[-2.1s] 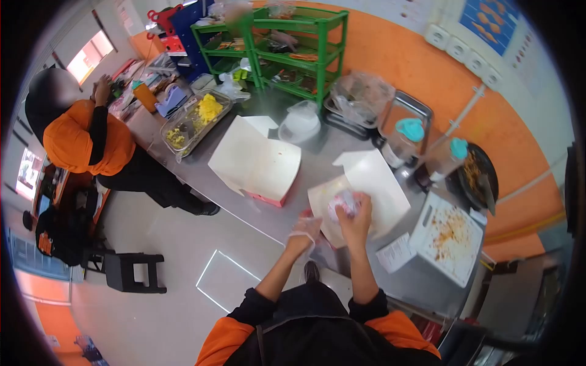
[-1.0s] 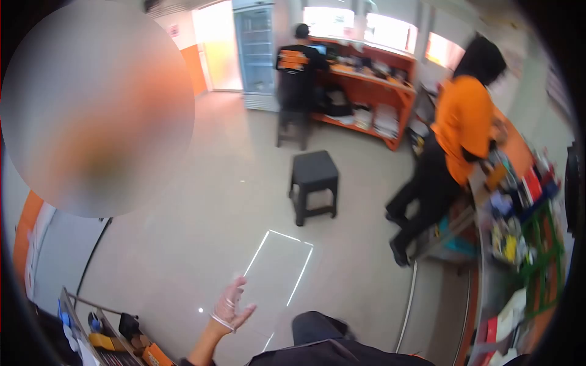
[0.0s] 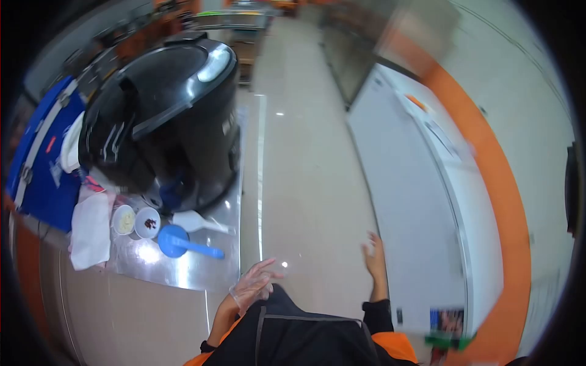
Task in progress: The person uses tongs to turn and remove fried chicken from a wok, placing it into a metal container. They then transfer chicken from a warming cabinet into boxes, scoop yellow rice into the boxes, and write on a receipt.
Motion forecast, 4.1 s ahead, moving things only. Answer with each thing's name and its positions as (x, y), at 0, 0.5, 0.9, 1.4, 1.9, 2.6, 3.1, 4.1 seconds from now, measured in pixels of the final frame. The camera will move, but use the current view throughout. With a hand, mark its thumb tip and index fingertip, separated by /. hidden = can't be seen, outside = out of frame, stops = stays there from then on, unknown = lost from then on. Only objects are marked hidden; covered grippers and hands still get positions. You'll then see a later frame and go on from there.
metal tongs: hidden hidden hidden hidden hidden (59, 83) (77, 38) (109, 36)
left hand: (270, 276)/(272, 258) (313, 64)/(309, 58) (232, 36)/(217, 43) (167, 22)/(157, 30) (132, 20)/(123, 25) (91, 58)/(88, 66) (91, 38)/(90, 41) (114, 35)/(112, 38)
right hand: (359, 259)/(366, 247) (366, 109)/(367, 107) (257, 60)/(255, 61) (174, 28)/(172, 29) (129, 31)/(129, 32) (58, 82)/(59, 82) (80, 39)/(80, 38) (125, 36)/(127, 35)

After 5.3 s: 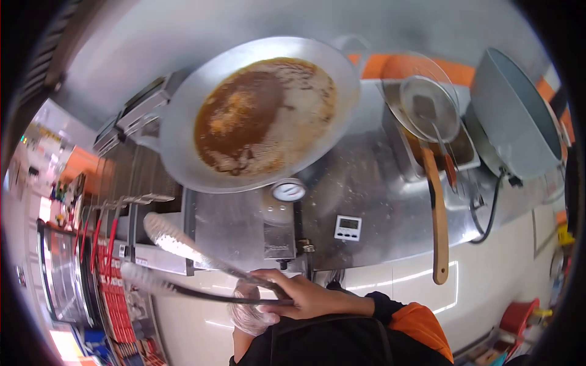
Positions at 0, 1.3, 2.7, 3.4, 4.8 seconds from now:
metal tongs: (206, 272) (221, 117) (229, 107) (213, 131) (234, 152)
fried chicken piece: (223, 123) (223, 123) (215, 108) (192, 139) (201, 151)
left hand: (283, 315)/(257, 281) (175, 289)/(167, 275) (180, 292)/(168, 281) (179, 293)/(167, 282) (185, 288)/(171, 276)
right hand: (271, 314)/(253, 270) (242, 114)/(240, 98) (244, 112)/(265, 91) (236, 123)/(241, 103) (265, 164)/(268, 138)

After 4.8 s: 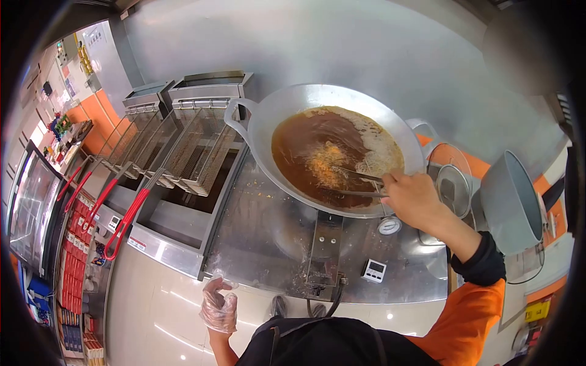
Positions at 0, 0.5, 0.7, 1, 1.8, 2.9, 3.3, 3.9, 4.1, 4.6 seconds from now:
metal tongs: (357, 184) (361, 179) (379, 165) (390, 157) (370, 173) (439, 176) (492, 207) (463, 208) (474, 209) (480, 219)
large wire skimmer with wooden handle: (449, 188) (449, 188) (449, 188) (449, 188) (449, 188) (449, 188) (449, 188) (449, 188) (449, 188) (489, 229)
small mesh strainer and slotted spatula: (454, 191) (454, 191) (454, 191) (454, 191) (454, 191) (454, 191) (454, 191) (454, 191) (493, 208) (494, 210)
fried chicken piece: (322, 169) (319, 180) (337, 167) stops
left hand: (233, 296)/(219, 279) (232, 293)/(218, 276) (234, 292)/(219, 275) (235, 291)/(221, 275) (229, 295)/(215, 277) (342, 314)/(354, 292) (460, 255)/(458, 253) (475, 275)/(465, 274) (472, 254)/(460, 255) (468, 268)/(465, 270)
right hand: (384, 202)/(391, 184) (401, 178)/(405, 180) (414, 169)/(421, 175) (424, 171)/(428, 156) (404, 179)/(396, 158) (460, 209)/(456, 210) (484, 234)/(486, 234) (461, 239)/(465, 234) (470, 240)/(469, 238) (469, 243)/(467, 246)

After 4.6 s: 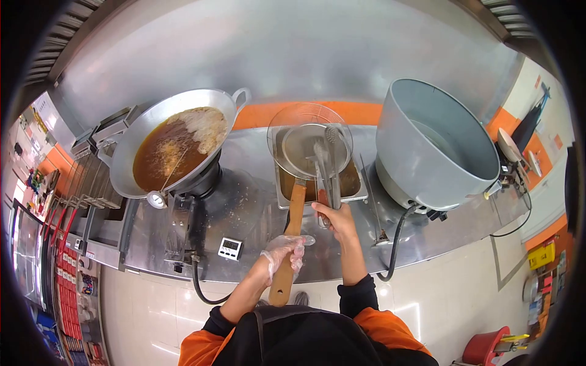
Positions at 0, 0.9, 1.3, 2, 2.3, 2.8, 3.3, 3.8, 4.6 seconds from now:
metal tongs: (331, 169) (365, 166) (340, 153) (325, 158) (340, 145) (337, 164) (351, 162) (349, 178) (340, 140)
large wire skimmer with wooden handle: (300, 178) (258, 121) (259, 133) (265, 136) (265, 134) (263, 133) (263, 132) (272, 133) (188, 119)
small mesh strainer and slotted spatula: (313, 151) (331, 156) (306, 150) (308, 152) (309, 153) (310, 170) stops
left hand: (299, 239)/(304, 241) (258, 186)/(262, 190) (249, 199)/(257, 201) (265, 206)/(266, 215) (272, 203)/(270, 215) (271, 206)/(273, 216) (268, 207)/(271, 220) (252, 211)/(246, 220) (119, 180)/(135, 175)
right hand: (315, 204)/(320, 209) (342, 213)/(348, 213) (332, 197)/(337, 194) (340, 185)/(350, 184) (358, 172)/(362, 185) (353, 180)/(366, 179) (362, 185)/(376, 183) (361, 196)/(374, 193) (358, 182)/(363, 186)

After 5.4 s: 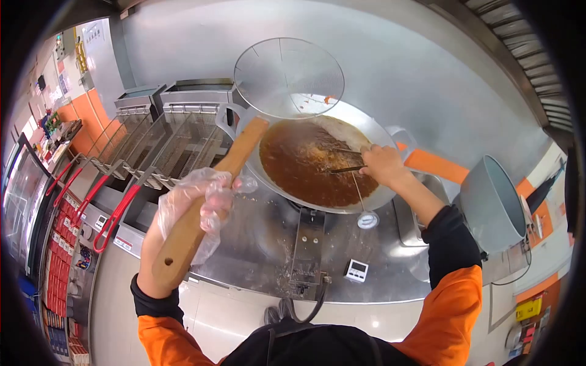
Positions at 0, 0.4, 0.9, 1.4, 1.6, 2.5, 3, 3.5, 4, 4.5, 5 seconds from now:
metal tongs: (346, 161) (335, 153) (338, 162) (359, 166) (355, 168) (342, 173) (348, 170) (345, 173) (343, 172) (368, 140) (342, 113)
large wire skimmer with wooden handle: (262, 119) (253, 113) (254, 118) (259, 118) (258, 119) (249, 122) (255, 129) (265, 134) (262, 134) (263, 136) (273, 144)
fried chicken piece: (318, 154) (307, 153) (315, 172) (313, 161) (313, 161) (299, 172) (310, 167) (321, 170) (312, 167) (330, 128) (314, 115)
left hand: (214, 181)/(231, 183) (209, 178)/(227, 184) (209, 180)/(223, 185) (213, 178)/(229, 186) (213, 182)/(227, 190) (209, 183)/(223, 190) (223, 184)/(235, 189) (235, 183)/(246, 189) (233, 183)/(243, 192) (235, 184)/(244, 192) (226, 189)/(246, 200)
right hand: (362, 173)/(369, 156) (351, 159)/(360, 148) (368, 165)/(372, 156) (390, 170)/(390, 152) (379, 174)/(379, 156) (377, 181)/(375, 161) (387, 183)/(386, 166) (378, 181)/(374, 163) (368, 179)/(368, 167) (403, 156)/(406, 143) (378, 132)/(370, 115)

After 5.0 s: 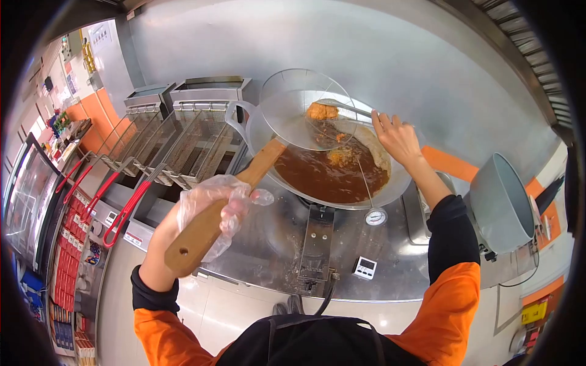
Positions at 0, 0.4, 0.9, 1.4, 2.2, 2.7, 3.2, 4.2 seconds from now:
metal tongs: (351, 110) (379, 139) (362, 153) (350, 152) (383, 131) (337, 122) (389, 122) (391, 138)
large wire skimmer with wooden handle: (280, 140) (276, 134) (275, 132) (271, 131) (283, 137) (302, 141) (293, 140) (313, 168)
fried chicken piece: (321, 112) (312, 116) (309, 115) (304, 114) (315, 121) (305, 114) (306, 112) (328, 145)
fried chicken piece: (341, 157) (341, 157) (341, 157) (323, 154) (342, 118) (336, 118) (334, 120) (355, 148)
left hand: (234, 184)/(254, 195) (231, 165)/(253, 172) (231, 162)/(253, 169) (235, 162)/(256, 167) (251, 174)/(267, 178) (261, 179)/(282, 183) (251, 195)/(267, 200) (273, 184)/(287, 195)
right hand: (386, 128)/(378, 111) (421, 149)/(422, 127) (387, 153)/(384, 143) (374, 153)/(376, 147) (412, 139)/(416, 127) (358, 131)/(357, 123) (415, 147)/(426, 132) (411, 159)/(421, 146)

